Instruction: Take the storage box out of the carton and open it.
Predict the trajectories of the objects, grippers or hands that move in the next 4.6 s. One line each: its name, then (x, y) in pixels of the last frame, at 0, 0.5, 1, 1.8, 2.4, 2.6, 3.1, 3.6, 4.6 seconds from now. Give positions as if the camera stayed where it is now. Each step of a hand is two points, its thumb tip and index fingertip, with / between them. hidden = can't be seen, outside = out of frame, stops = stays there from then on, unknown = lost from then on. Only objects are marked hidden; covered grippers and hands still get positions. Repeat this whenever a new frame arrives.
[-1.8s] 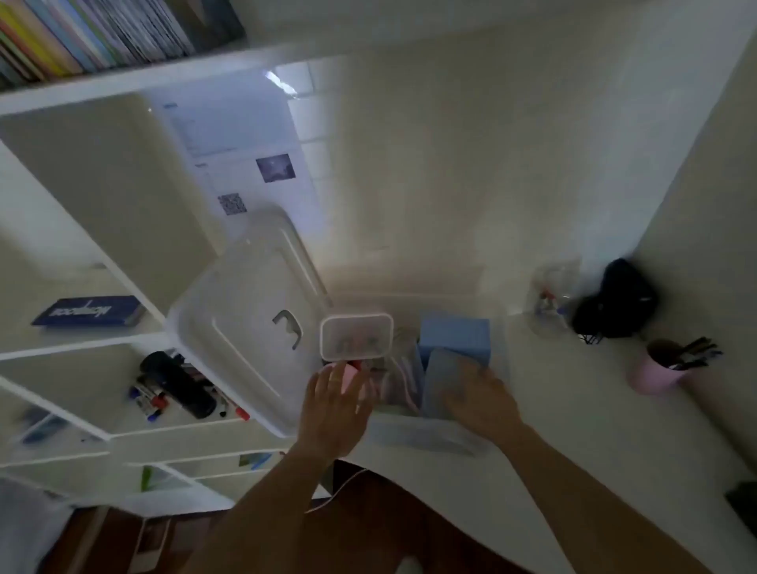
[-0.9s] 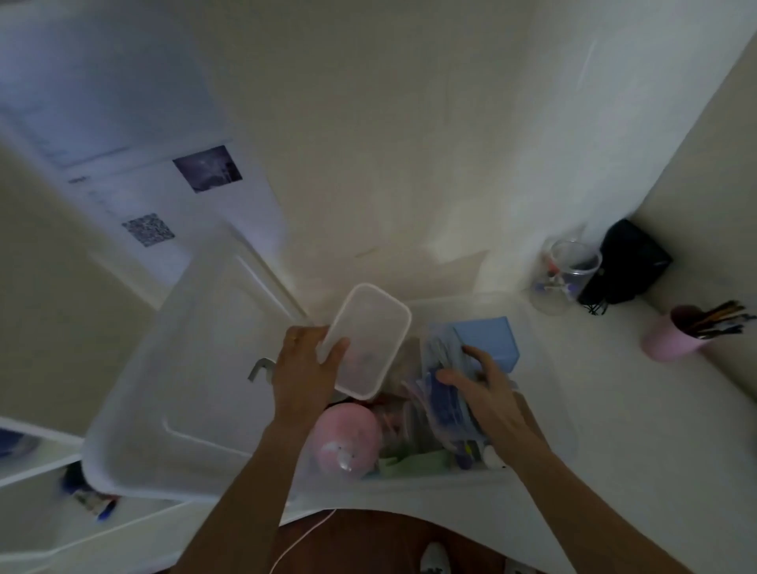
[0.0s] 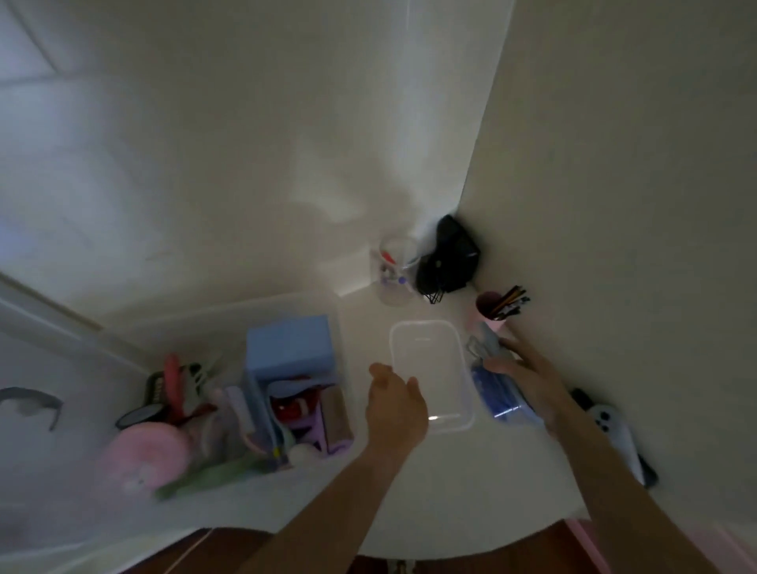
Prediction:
clear plastic container with white rim: (431, 374) (414, 406) (400, 402) stops
container with gray-blue lid: (499, 376) (474, 397) (458, 399) stops
light blue box: (290, 348) (290, 348) (290, 348) (283, 351) (319, 293) (389, 274) (372, 341) (386, 338) (386, 338)
purple lint roller with brown roll: (328, 421) (328, 421) (328, 421) (328, 421) (328, 421) (328, 421) (328, 421) (328, 432) (464, 397)
left hand: (407, 378)/(381, 371) (389, 419)/(385, 416) (410, 418)/(379, 406) (260, 386)/(239, 344) (294, 320)/(279, 281) (299, 329)/(295, 295) (282, 409)/(285, 376) (274, 404)/(275, 400) (401, 434)/(407, 410)
right hand: (477, 364)/(487, 345) (447, 415)/(477, 371) (433, 383)/(453, 353) (304, 377)/(297, 327) (318, 300)/(352, 237) (383, 288)/(415, 222) (379, 363)/(368, 311) (304, 383)/(315, 370) (468, 388)/(475, 385)

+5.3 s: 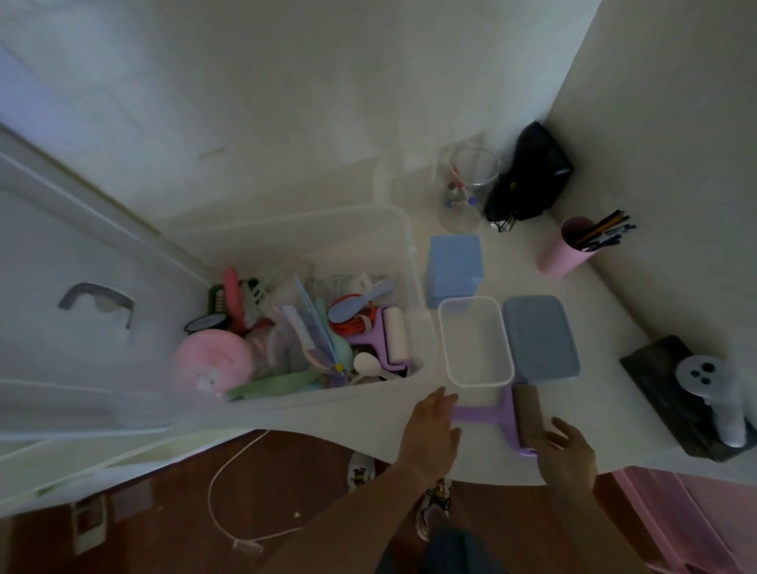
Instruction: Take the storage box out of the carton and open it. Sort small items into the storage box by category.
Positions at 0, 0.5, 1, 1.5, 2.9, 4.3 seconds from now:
purple lint roller with white roll: (387, 337) (387, 337) (380, 329) (370, 317) (489, 412) (352, 389)
periwinkle blue spoon: (358, 303) (358, 303) (358, 303) (358, 303) (358, 303) (347, 282)
left hand: (456, 427)/(452, 393) (337, 337)/(342, 332) (336, 342)/(340, 319) (328, 332)/(325, 327) (434, 424)/(436, 407) (298, 331)/(292, 297)
right hand: (533, 435)/(553, 422) (377, 335)/(375, 329) (373, 346)/(379, 324) (393, 315)/(379, 309) (464, 501)/(478, 436) (366, 301)/(365, 296)

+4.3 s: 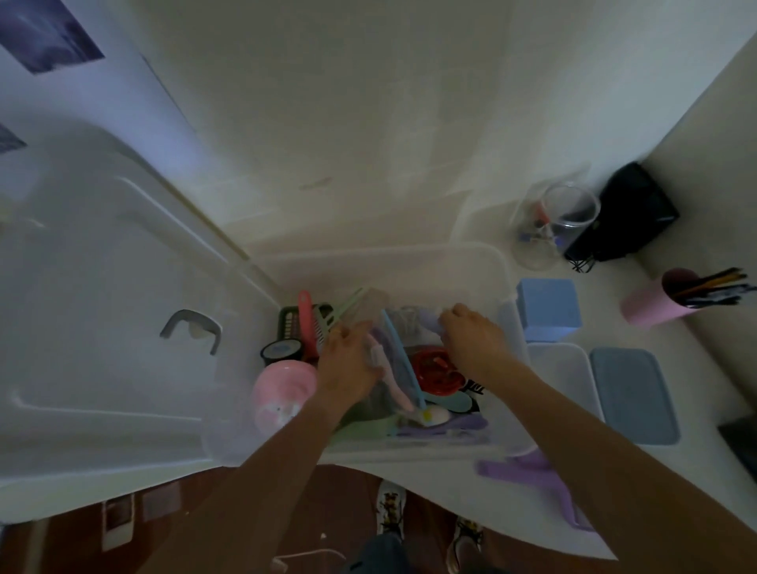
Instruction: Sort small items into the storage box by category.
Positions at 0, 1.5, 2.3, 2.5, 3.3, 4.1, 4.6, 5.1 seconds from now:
clear zip pouch with blue zipper: (388, 365) (423, 365) (410, 375) (409, 369) (396, 356) (401, 364) stops
periwinkle blue spoon: (433, 322) (473, 326) hidden hidden hidden (425, 319) (398, 336) (398, 340)
left hand: (378, 369)/(372, 331) (401, 349)/(405, 362) (398, 367)/(399, 382) (389, 358)/(388, 366) (371, 346)/(395, 337) (387, 328)/(398, 339) (384, 347)/(395, 345) (378, 334)/(390, 343)
right hand: (450, 342)/(449, 336) (434, 349)/(444, 363) (416, 368)/(406, 367) (409, 391)/(399, 345) (426, 346)/(425, 366) (423, 359)/(431, 326) (407, 371)/(404, 354) (415, 368)/(405, 357)

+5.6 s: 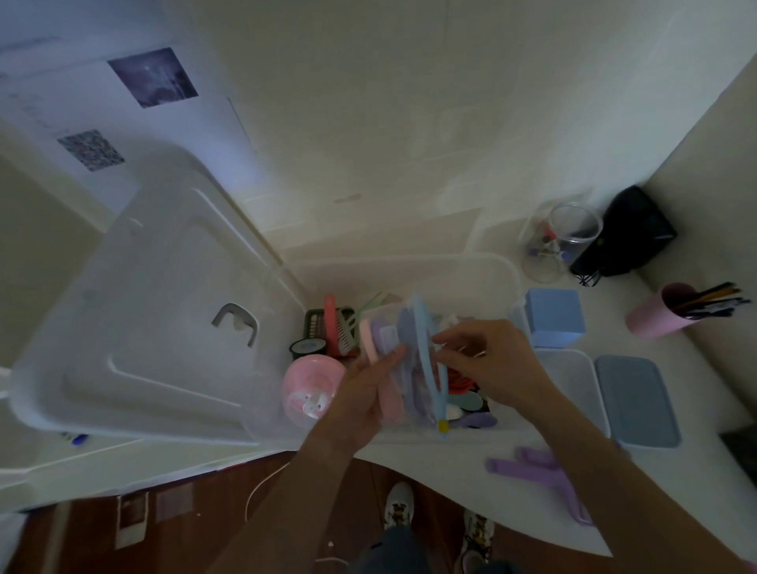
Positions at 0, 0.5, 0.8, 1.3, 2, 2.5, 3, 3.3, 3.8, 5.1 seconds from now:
clear zip pouch with blue zipper: (403, 365) (371, 367) (366, 364) (375, 345) (381, 351) (353, 363) (355, 356) (371, 345) (398, 353) (413, 364)
teal spoon: (466, 401) (427, 388) (424, 391) (442, 277) (389, 385) (359, 399) (363, 393) (381, 383) (410, 387) hidden
purple spoon: (472, 420) (472, 420) (472, 420) (472, 420) (472, 420) (472, 420) (457, 357) (464, 302) (447, 355) (406, 388)
small white spoon: (453, 412) (453, 412) (453, 412) (453, 412) (453, 412) (453, 412) (461, 344) hidden hidden hidden
left hand: (407, 350)/(414, 347) (374, 357)/(388, 357) (368, 366)/(383, 359) (377, 332)/(390, 338) (391, 341)/(397, 338) (349, 357)/(370, 341) (352, 348)/(369, 333) (380, 330)/(388, 329) (401, 346)/(411, 336) (416, 358)/(415, 344)
right hand: (435, 353)/(434, 343) (449, 408)/(433, 384) (430, 386)/(433, 385) (458, 270)/(461, 264) (447, 331)/(445, 333) (457, 405)/(443, 389) (462, 363)/(462, 346) (466, 314)/(469, 287) (434, 345)/(423, 327) (451, 376)/(433, 342)

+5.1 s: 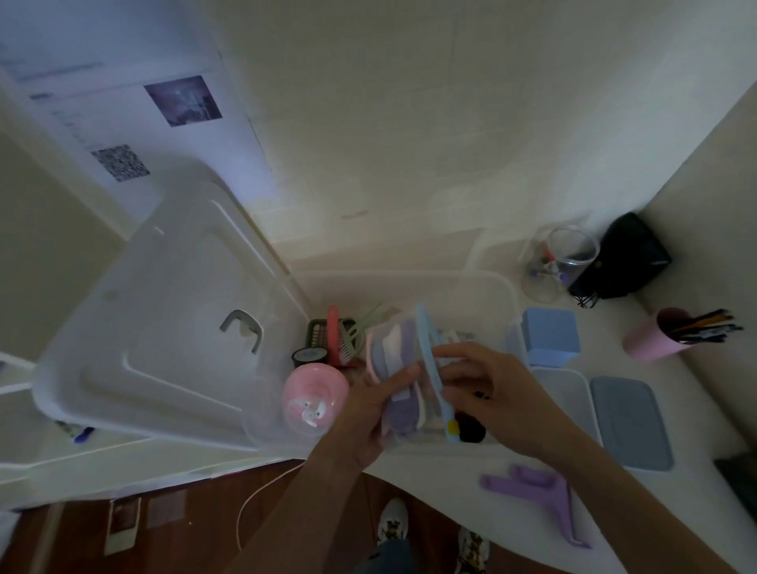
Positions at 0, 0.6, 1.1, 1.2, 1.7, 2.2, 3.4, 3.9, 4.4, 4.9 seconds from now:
clear zip pouch with blue zipper: (410, 375) (416, 324) (414, 310) (405, 315) (391, 378) (403, 385) (633, 450) (647, 384) (585, 354) (602, 355)
left hand: (413, 369)/(413, 357) (381, 288)/(391, 288) (385, 283)/(390, 279) (376, 297)/(383, 290) (386, 359)/(388, 352) (378, 361)/(381, 355) (616, 442)/(596, 441) (612, 416)/(596, 393) (578, 419)/(569, 396) (515, 389)/(509, 374)
right hand: (446, 388)/(430, 354) (447, 312)/(445, 309) (413, 291)/(406, 277) (411, 297)/(407, 295) (395, 358)/(394, 347) (421, 375)/(428, 375) (651, 438)/(648, 420) (658, 385)/(659, 372) (586, 347)/(597, 350) (552, 366)/(555, 351)

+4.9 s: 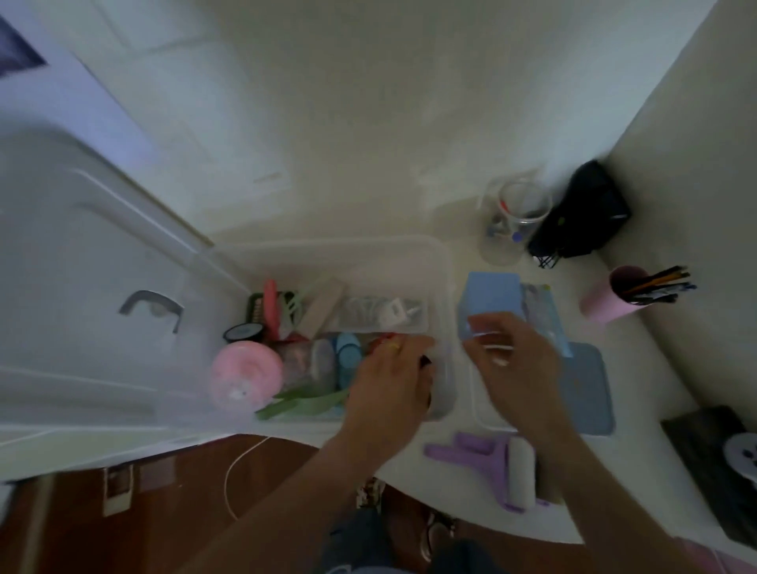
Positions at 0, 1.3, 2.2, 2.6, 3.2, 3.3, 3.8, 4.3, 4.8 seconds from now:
coiled red cable: (381, 344) (389, 324) (369, 318) (347, 313) (358, 341) (361, 343) (343, 336) (346, 345) (362, 341)
left hand: (427, 366)/(428, 348) (345, 335)/(358, 323) (369, 333)/(379, 317) (312, 289)/(315, 309) (314, 298)/(346, 328) (317, 300)/(352, 336) (274, 273)/(294, 344) (290, 274)/(298, 349) (329, 266)/(328, 341)
right hand: (468, 340)/(471, 324) (404, 323)/(392, 310) (383, 349)/(390, 329) (440, 340)/(425, 333) (354, 336)/(358, 347) (351, 348)/(367, 343) (391, 354)/(384, 358) (375, 354)/(369, 354) (352, 306)/(336, 280)

